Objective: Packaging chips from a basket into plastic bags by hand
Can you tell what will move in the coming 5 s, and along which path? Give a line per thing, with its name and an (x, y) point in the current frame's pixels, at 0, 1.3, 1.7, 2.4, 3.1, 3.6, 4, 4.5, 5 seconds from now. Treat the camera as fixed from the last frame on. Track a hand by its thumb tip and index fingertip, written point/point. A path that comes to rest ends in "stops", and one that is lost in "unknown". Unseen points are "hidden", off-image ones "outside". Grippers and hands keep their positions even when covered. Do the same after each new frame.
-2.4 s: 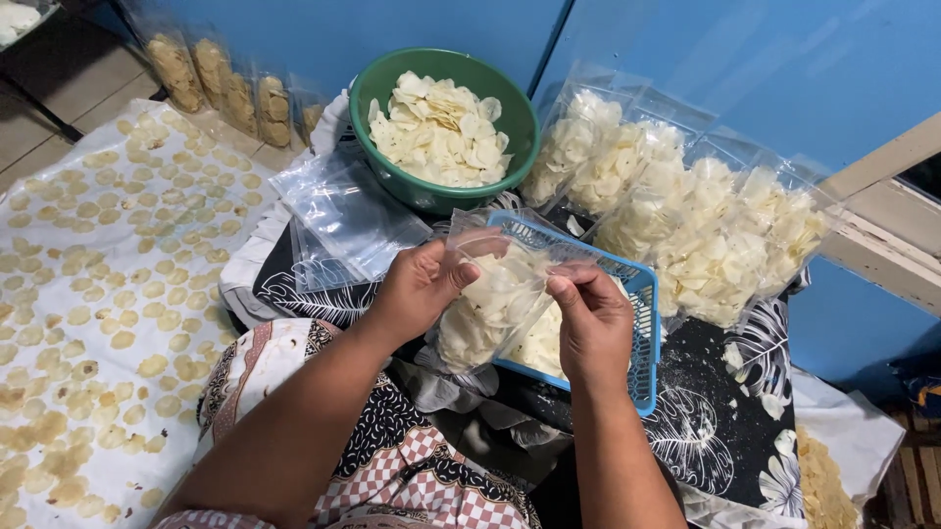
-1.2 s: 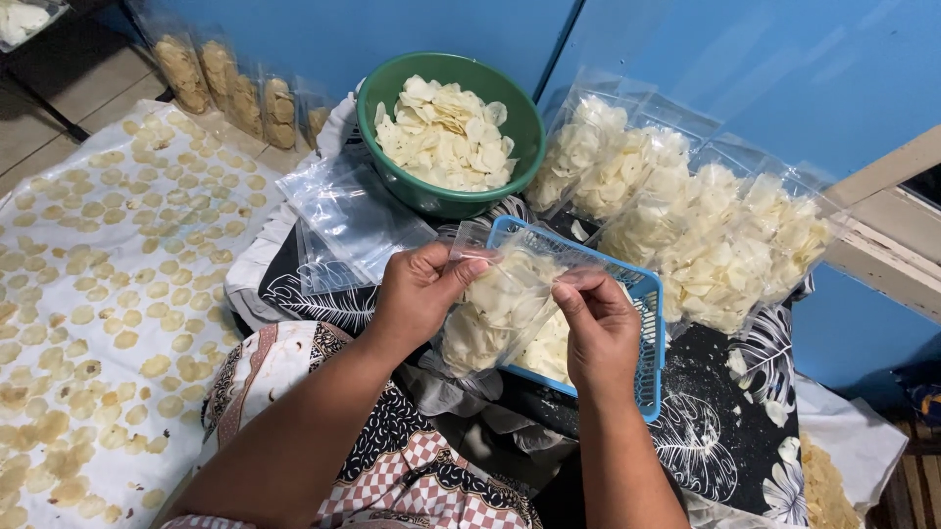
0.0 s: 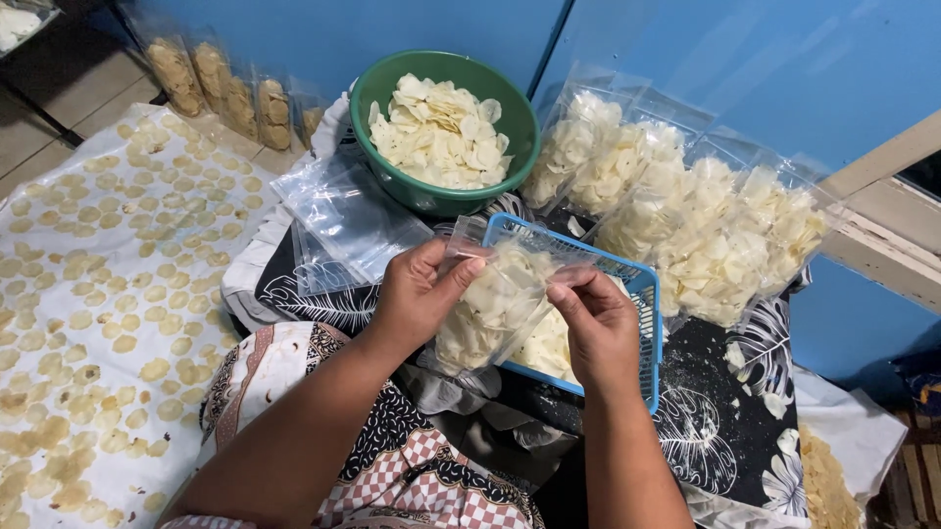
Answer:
clear bag of pale chips: (493, 301) (487, 300) (485, 302) (473, 302) (509, 280) (659, 184) (636, 184) (642, 196) (647, 201)
left hand: (487, 267)/(491, 261) (479, 266)/(479, 262) (476, 264)/(477, 258) (452, 255)/(455, 251) (463, 257)/(456, 191) (476, 274)/(472, 233) (474, 289)/(474, 246) stops
right hand: (548, 288)/(554, 286) (540, 289)/(546, 288) (545, 288)/(556, 287) (530, 288)/(540, 287) (576, 277)/(577, 278) (701, 192)/(702, 195) (647, 191)/(648, 193) (618, 212)/(621, 216) (603, 216)/(623, 222)

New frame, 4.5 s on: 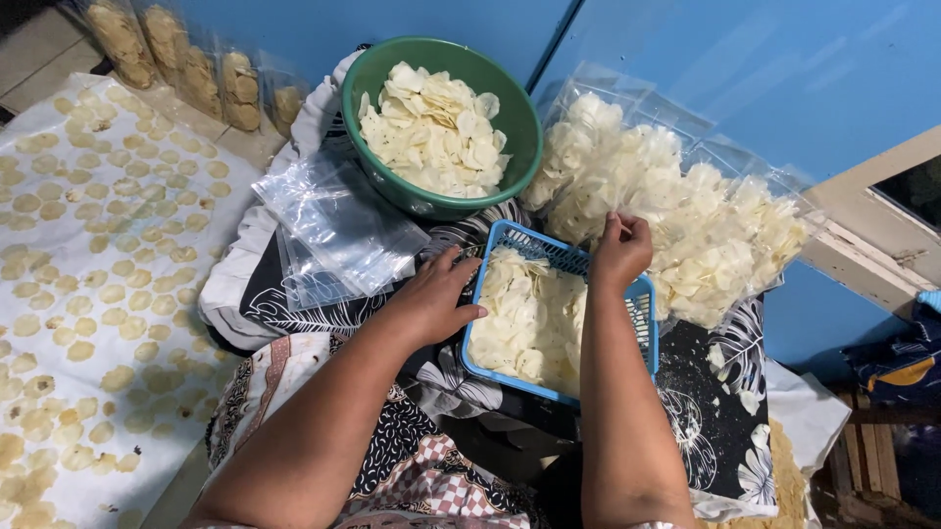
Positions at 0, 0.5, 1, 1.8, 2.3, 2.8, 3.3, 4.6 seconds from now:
clear bag of pale chips: (640, 198) (645, 204) (648, 203) (646, 203) (644, 206) (661, 214) stops
left hand: (478, 306)/(474, 258) (478, 311)/(475, 261) (480, 310)/(477, 261) (478, 309)/(477, 261) (476, 306)/(472, 258) (362, 233)/(324, 207) (299, 209)/(240, 192) (415, 202)/(371, 140)
right hand: (617, 215)/(619, 219) (601, 220)/(621, 226) (619, 216)/(619, 223) (609, 213)/(620, 221) (615, 227)/(643, 222) (553, 322)/(554, 319) (542, 360)/(541, 337) (621, 199)/(629, 198)

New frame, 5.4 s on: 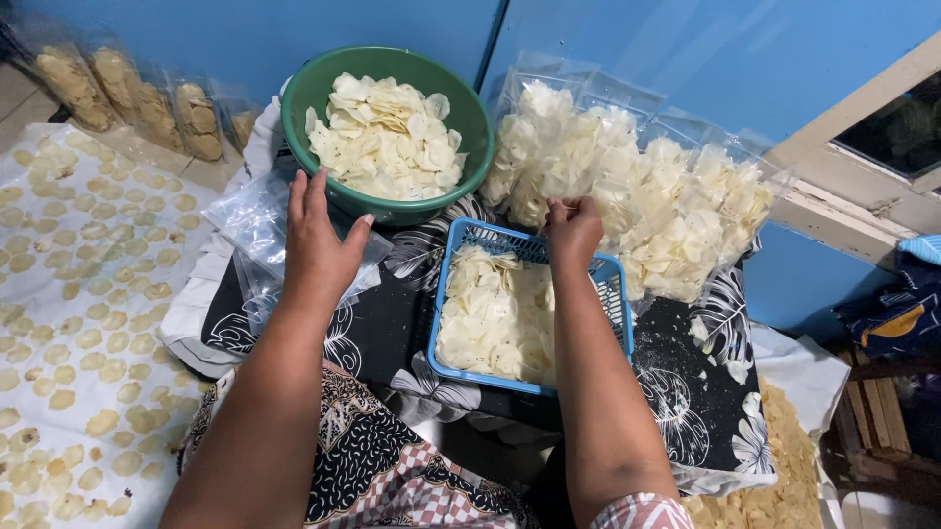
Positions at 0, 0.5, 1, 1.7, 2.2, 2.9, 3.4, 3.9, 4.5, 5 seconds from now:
clear bag of pale chips: (620, 198) (620, 198) (620, 198) (620, 198) (620, 198) (620, 198) (605, 200) stops
left hand: (369, 223)/(323, 172) (367, 225)/(321, 175) (369, 225)/(328, 175) (368, 226)/(331, 180) (370, 229)/(335, 184) (373, 228)/(340, 185) (378, 232)/(345, 186) (380, 233)/(348, 189) (383, 235)/(354, 189) (386, 240)/(357, 194)
right hand: (557, 201)/(562, 206) (563, 201)/(565, 207) (572, 186)/(562, 187) (552, 204)/(573, 207) (572, 200)/(569, 204) (565, 206)/(581, 195) (611, 227)/(626, 242) (617, 218)/(635, 221) (655, 264)/(674, 264) (626, 289)/(641, 295)

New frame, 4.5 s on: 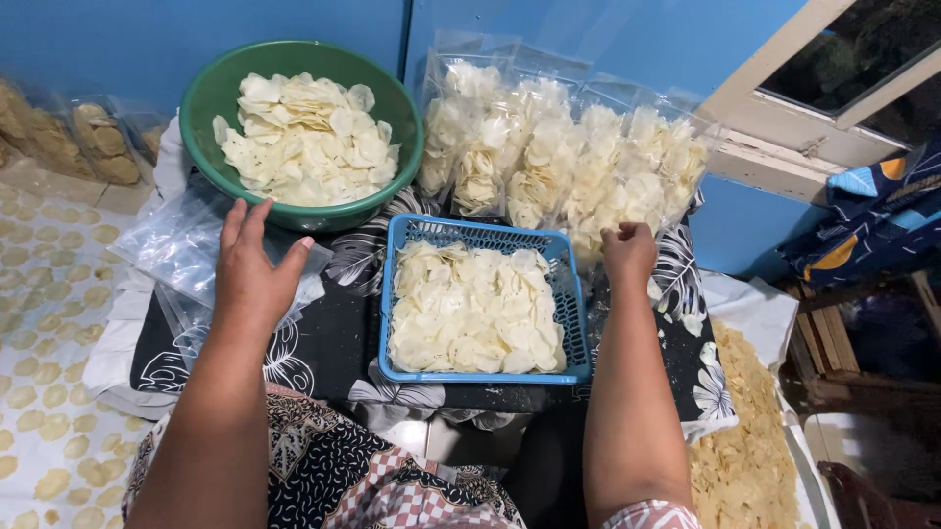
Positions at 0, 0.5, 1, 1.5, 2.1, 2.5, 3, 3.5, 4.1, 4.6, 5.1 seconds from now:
empty clear plastic bag: (191, 250) (191, 250) (191, 250) (191, 250) (196, 265) (191, 252) (254, 277) (404, 306) (352, 305) (344, 298) (344, 296)
left hand: (310, 249)/(270, 204) (313, 253)/(274, 209) (302, 251)/(262, 211) (119, 263)/(60, 259) (145, 263)/(119, 259) (126, 262)/(121, 260) (261, 313)/(256, 311) (415, 382)/(408, 370) (375, 345)/(347, 305) (370, 348)/(347, 307) (362, 347)/(355, 311)
right hand: (600, 235)/(619, 232) (578, 264)/(594, 268) (576, 250)/(583, 252) (601, 240)/(609, 240) (497, 275)/(497, 268) (489, 283)/(486, 276) (455, 294)/(438, 281) (429, 307)/(417, 289) (370, 362)/(365, 319) (374, 360)/(358, 330) (375, 350)/(378, 347)

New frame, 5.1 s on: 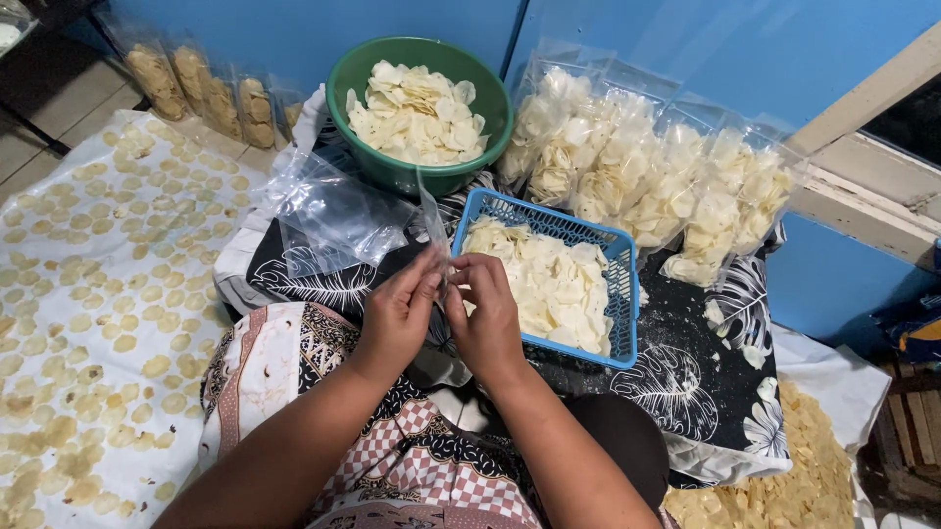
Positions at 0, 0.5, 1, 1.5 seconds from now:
empty clear plastic bag: (434, 232) (409, 206) (374, 285) (477, 283)
left hand: (438, 279)/(438, 249) (424, 272)/(435, 232) (454, 304)/(472, 271) (514, 399)/(534, 384)
right hand: (448, 286)/(451, 282) (475, 278)/(486, 290) (465, 289)/(444, 258) (466, 251)/(465, 213)

